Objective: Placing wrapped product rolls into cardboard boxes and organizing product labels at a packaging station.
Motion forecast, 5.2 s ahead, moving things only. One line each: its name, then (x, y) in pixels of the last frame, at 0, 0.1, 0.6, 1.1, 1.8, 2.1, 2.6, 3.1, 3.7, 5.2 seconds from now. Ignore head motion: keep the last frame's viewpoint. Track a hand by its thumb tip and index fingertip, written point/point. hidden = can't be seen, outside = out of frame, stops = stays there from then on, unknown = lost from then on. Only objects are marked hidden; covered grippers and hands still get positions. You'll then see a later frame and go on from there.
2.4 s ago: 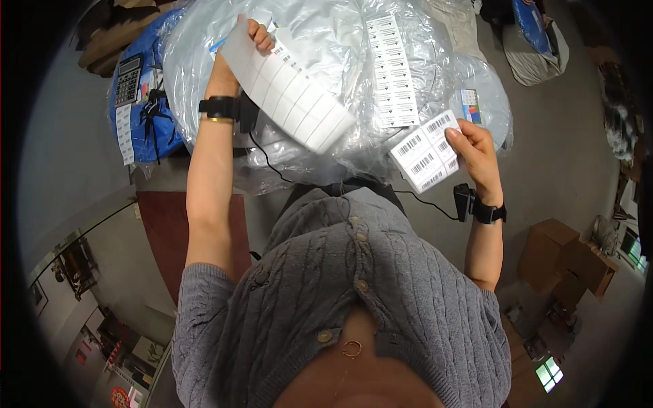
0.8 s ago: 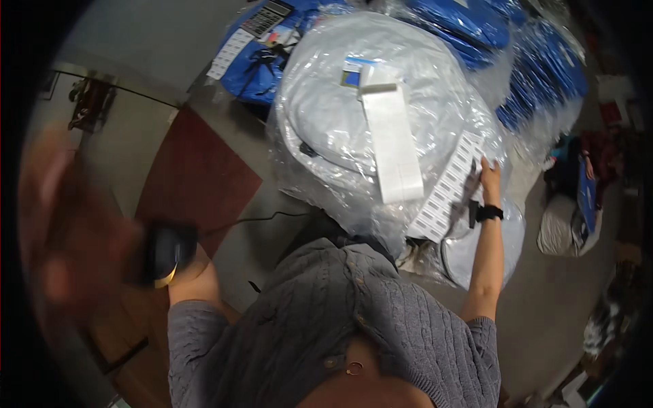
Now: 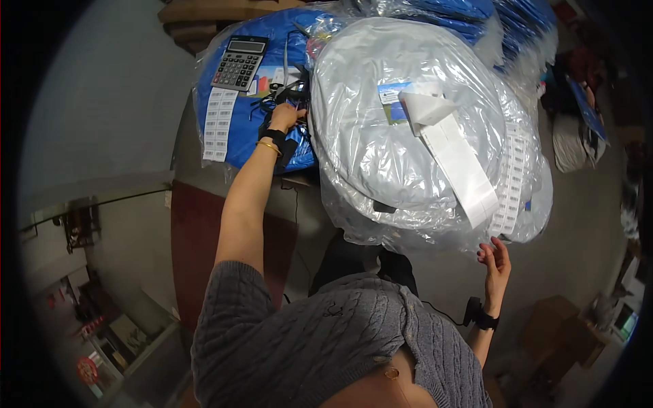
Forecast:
smartphone in a brown case: hidden (293, 96) (260, 93) (473, 355) (489, 387) (510, 401) (493, 398) (485, 399) (482, 401) (478, 399)
left hand: (302, 111)/(293, 114) (301, 105)/(293, 105) (231, 99)/(227, 101) (439, 359)/(450, 335) (496, 372)/(487, 380) (515, 405)/(509, 391) outside/(497, 389) (460, 405)/(491, 391) (452, 406)/(488, 393) (457, 405)/(485, 387)
right hand: (489, 249)/(492, 238) (481, 254)/(483, 243) (451, 287)/(451, 276) (483, 379)/(494, 347) (490, 400)/(506, 382) outside/(506, 394) (480, 406)/(494, 397) outside/(493, 398) outside/(491, 400) outside/(487, 398)

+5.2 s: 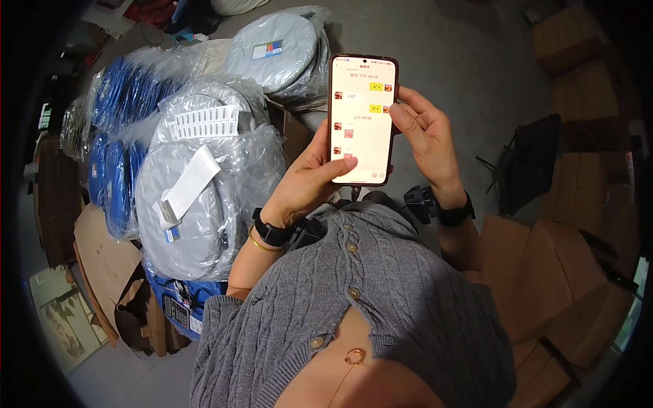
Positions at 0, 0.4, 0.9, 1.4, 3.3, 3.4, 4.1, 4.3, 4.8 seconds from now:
smartphone in a brown case: (363, 120) (359, 120) (358, 120) (358, 120) (360, 117) (360, 117) (365, 119) (360, 116) (342, 104)
left hand: (356, 173)/(350, 111) (341, 181)/(344, 110) (344, 179)/(348, 113) (349, 177)/(351, 113) (272, 144)/(350, 108) (273, 145)/(350, 108) (277, 145)/(350, 110) (275, 144)/(347, 108) (259, 135)/(337, 96)
right hand: (394, 106)/(384, 89) (391, 106)/(381, 89) (389, 107)/(380, 89) (388, 107)/(379, 88) (392, 112)/(394, 69) (391, 112)/(393, 70) (365, 120)/(366, 70) (373, 121)/(374, 74) (348, 167)/(349, 130)

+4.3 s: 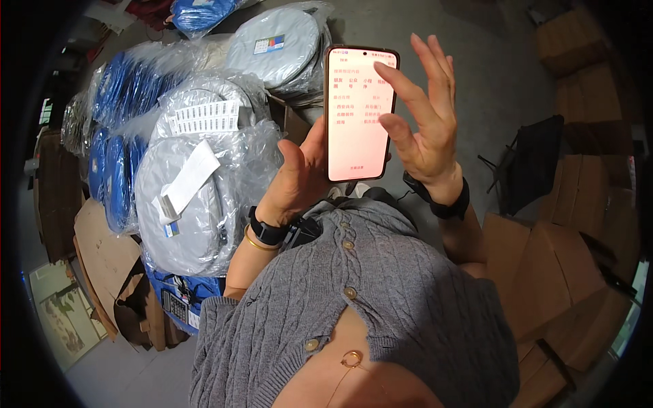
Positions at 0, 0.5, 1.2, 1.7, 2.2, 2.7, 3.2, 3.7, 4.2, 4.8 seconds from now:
smartphone in a brown case: (361, 113) (344, 101) (339, 102) (339, 100) (349, 106) (341, 102) (333, 99) (315, 104) (314, 109) (323, 108)
left hand: (274, 141)/(349, 104) (257, 132)/(339, 92) (258, 129)/(333, 92) (259, 128)/(336, 93) (260, 136)/(339, 94) unknown
right hand: (374, 119)/(377, 71) (349, 166)/(350, 128) (346, 176)/(350, 142) (355, 164)/(361, 132) (375, 112)/(376, 72) (375, 104)/(374, 70) (385, 98)/(384, 61) (354, 139)/(347, 103) (351, 154)/(344, 105) (349, 127)/(347, 102)

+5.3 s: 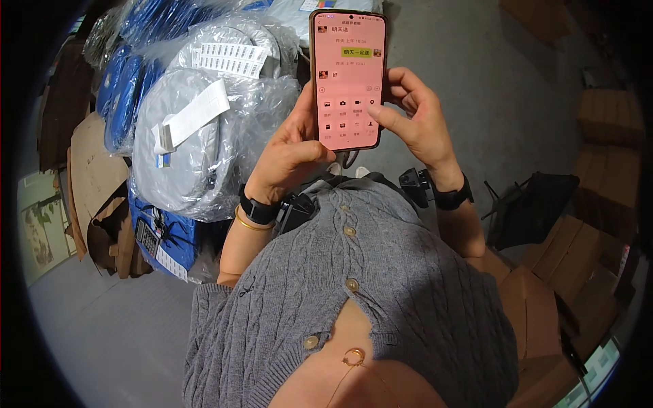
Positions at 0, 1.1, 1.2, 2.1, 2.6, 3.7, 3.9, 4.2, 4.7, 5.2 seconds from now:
long, mostly empty white label strip: (195, 114) (195, 114) (195, 114) (195, 114) (195, 114) (195, 114) (195, 114) (195, 114) (210, 105) (205, 96)
white barcode label sheet: (232, 60) (232, 60) (232, 60) (232, 60) (239, 63) (232, 54) (232, 51) (221, 48) stops
smartphone in a brown case: (348, 81) (280, 110) (259, 130) (170, 187) (163, 160) (175, 133) (174, 144) (176, 175) (185, 193) (183, 182)
left hand: (327, 154)/(327, 73) (269, 144)/(270, 103) (232, 154)/(254, 121) (148, 223)/(170, 189) (140, 195)/(162, 163) (147, 169)/(171, 143) (149, 181)/(171, 152) (158, 212)/(175, 182) (174, 231)/(184, 197) (171, 220)/(184, 186)
right hand: (369, 111)/(374, 80) (354, 104)/(343, 80) (345, 105)/(333, 86) (241, 99)/(245, 97) (265, 59)/(273, 45) (258, 44)/(260, 45) (258, 45)/(259, 38) (220, 75)/(221, 71) (245, 73)/(251, 70) (241, 79)/(245, 80)

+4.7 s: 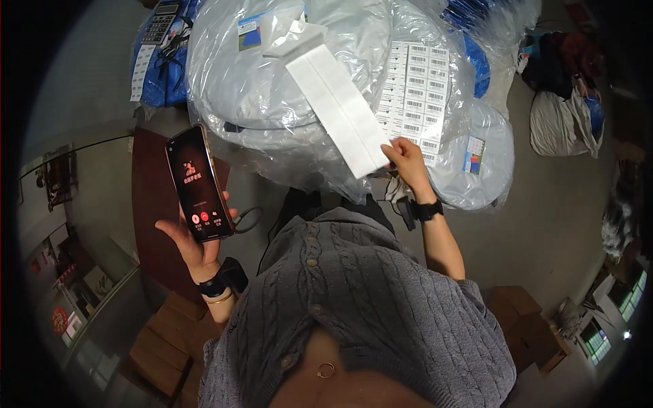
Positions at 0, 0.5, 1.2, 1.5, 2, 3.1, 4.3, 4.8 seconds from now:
long, mostly empty white label strip: (337, 107) (349, 106) (355, 58) (355, 58) (355, 58) (372, 76) (336, 59) (340, 73)
smartphone in a brown case: (199, 184) (210, 169) (199, 172) (183, 179) (179, 183) (168, 141) (172, 186) (180, 174)
folded white backing paper: (286, 33) (286, 33) (286, 33) (285, 31) (178, 79) (183, 23) stops
left hand: (154, 226)/(194, 180) (161, 210)/(206, 167) (155, 209)/(196, 169) (148, 213)/(180, 177) (152, 218)/(179, 182) (134, 169)/(169, 141) (137, 237)/(169, 180) (139, 225)/(175, 167)
right hand: (383, 147)/(388, 152) (375, 151)/(374, 154) (352, 89)/(370, 59) (277, 36)/(299, 15) (186, 76)/(194, 78) (382, 94)/(417, 88) (381, 6)/(386, 18) (438, 54)/(454, 50)

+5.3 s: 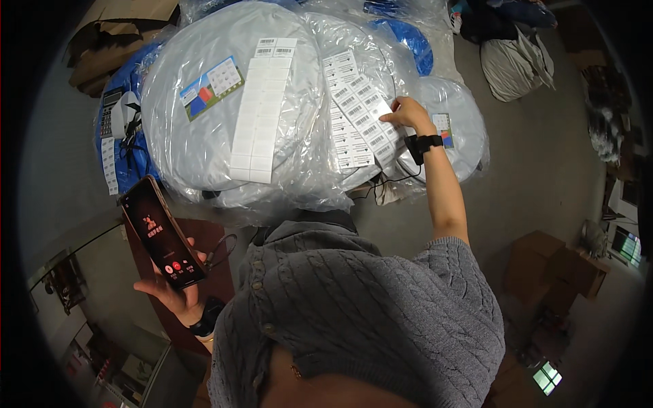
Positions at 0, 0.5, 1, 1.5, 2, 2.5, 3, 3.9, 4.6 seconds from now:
white barcode label sheet: (367, 119) (380, 128) (351, 112) (357, 128) (334, 181) (309, 194) (292, 210) (261, 239) (238, 237)
smartphone in a brown case: (163, 233) (160, 237) (163, 238) (162, 236) (170, 222) (215, 214) (203, 210) (201, 253) (188, 266)
left hand: (135, 287)/(157, 229) (134, 296)/(154, 238) (135, 299)/(157, 238) (136, 301)/(164, 233) (140, 297)/(176, 214) (160, 257)/(221, 199) (152, 263)/(215, 205) (159, 299)/(213, 239) (158, 324)/(191, 256)
right hand: (383, 119)/(397, 112) (391, 101)/(389, 102) (372, 128)/(376, 118) (392, 131)/(384, 126) (371, 170)/(369, 150) (341, 190)/(334, 175) (328, 200)/(311, 152) (308, 245)/(291, 227) (268, 223)/(258, 221)

